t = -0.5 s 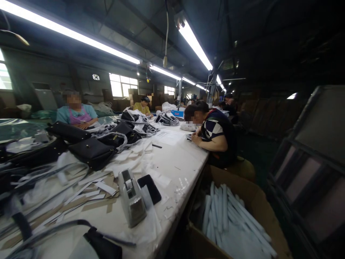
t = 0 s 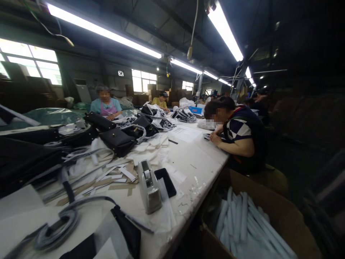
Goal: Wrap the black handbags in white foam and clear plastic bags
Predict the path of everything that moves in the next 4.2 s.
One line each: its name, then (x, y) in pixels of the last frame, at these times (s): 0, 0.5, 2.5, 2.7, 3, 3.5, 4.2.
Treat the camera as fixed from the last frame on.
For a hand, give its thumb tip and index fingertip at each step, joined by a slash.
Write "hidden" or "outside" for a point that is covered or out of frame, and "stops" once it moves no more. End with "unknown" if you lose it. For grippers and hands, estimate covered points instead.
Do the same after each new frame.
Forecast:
black handbag with protective sheet: (107, 242) (107, 242) outside outside outside outside outside

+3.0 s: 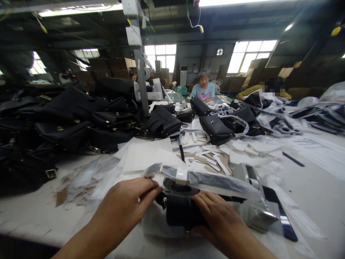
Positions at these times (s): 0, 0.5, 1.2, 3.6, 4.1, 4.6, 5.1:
black handbag with protective sheet: (185, 212) (187, 211) (174, 213) (172, 218) (181, 221) (188, 223) (185, 209)
left hand: (159, 186)/(158, 191) (158, 213)/(168, 202) (155, 226)/(165, 211) (148, 234)/(161, 222) (151, 233)/(164, 221) (161, 222)/(167, 209) (153, 203)/(149, 186)
right hand: (197, 228)/(192, 206) (198, 217)/(193, 202) (175, 199)/(162, 193) unknown

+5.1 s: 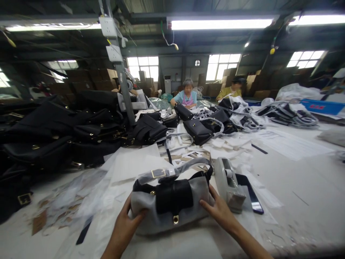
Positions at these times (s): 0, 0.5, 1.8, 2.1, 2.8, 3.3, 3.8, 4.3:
black handbag with protective sheet: (172, 205) (171, 200) (171, 198) stops
folded white foam sheet: (181, 246) (181, 246) (181, 246) (181, 246) (168, 206) (167, 202) (168, 202) (171, 202)
left hand: (143, 205)/(138, 191) (144, 181)/(140, 178) (166, 230)/(172, 207) (165, 223)/(174, 207) (166, 225)/(170, 209) (166, 230)/(170, 213) (163, 232)/(169, 215) (170, 215)/(175, 198)
right hand: (200, 199)/(203, 182) (195, 179)/(199, 173) (189, 219)/(174, 199) (184, 224)/(175, 200) (199, 211)/(181, 199) (185, 206)/(170, 200) (184, 208)/(170, 200) (188, 210)/(173, 201)

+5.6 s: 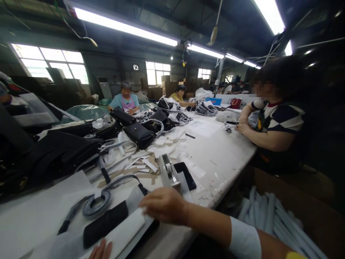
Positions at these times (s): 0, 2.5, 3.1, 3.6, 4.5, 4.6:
black handbag with protective sheet: (111, 230) (89, 208) (103, 213) (106, 233) (103, 245) (103, 245)
folded white foam sheet: (123, 236) (31, 241) (55, 233) (68, 237) (74, 256) (71, 258)
right hand: (147, 210)/(143, 204) outside (125, 224)/(118, 211) (134, 218)/(125, 205) (130, 196)/(128, 186) (124, 193)/(127, 180)

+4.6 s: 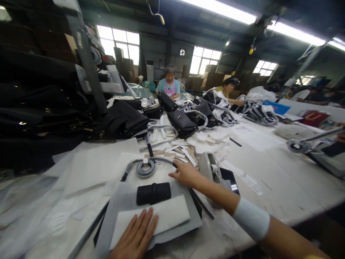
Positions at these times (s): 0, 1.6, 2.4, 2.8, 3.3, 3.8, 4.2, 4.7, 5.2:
clear plastic strip: (176, 176) (177, 181) (182, 196) (179, 207) (183, 222) (179, 225) (181, 232) (187, 245) (182, 231)
left hand: (142, 237)/(157, 220) (144, 237)/(157, 220) (168, 237)/(166, 222) (172, 228)/(175, 220) (170, 228)/(178, 215) (170, 241)/(180, 217) (160, 234)/(178, 216) (162, 234)/(179, 216) (166, 232)/(179, 215)
right hand: (170, 175)/(172, 164) (179, 183)/(169, 175) (183, 205)/(175, 197) (192, 220)/(178, 215) outside/(191, 258) (195, 243)/(188, 236) outside outside/(201, 258) outside

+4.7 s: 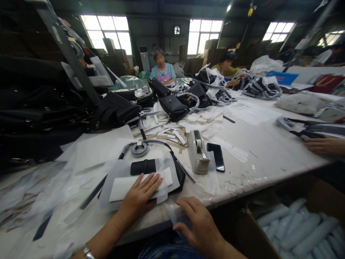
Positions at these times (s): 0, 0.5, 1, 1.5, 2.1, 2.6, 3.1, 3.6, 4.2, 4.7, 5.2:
clear plastic strip: (167, 198) (165, 190) (165, 184) (167, 181) (168, 196) (176, 209) (173, 208) (172, 208) (169, 206) (172, 203) (170, 192)
right hand: (174, 225)/(175, 205) (183, 212)/(191, 219) (162, 165)/(159, 163) (162, 162)/(159, 161) (177, 206)/(179, 194) (199, 231)/(185, 223) (185, 245)/(175, 237) (188, 226)/(173, 220) (172, 210)/(164, 208) (168, 213)/(160, 201) (161, 167)/(158, 164)

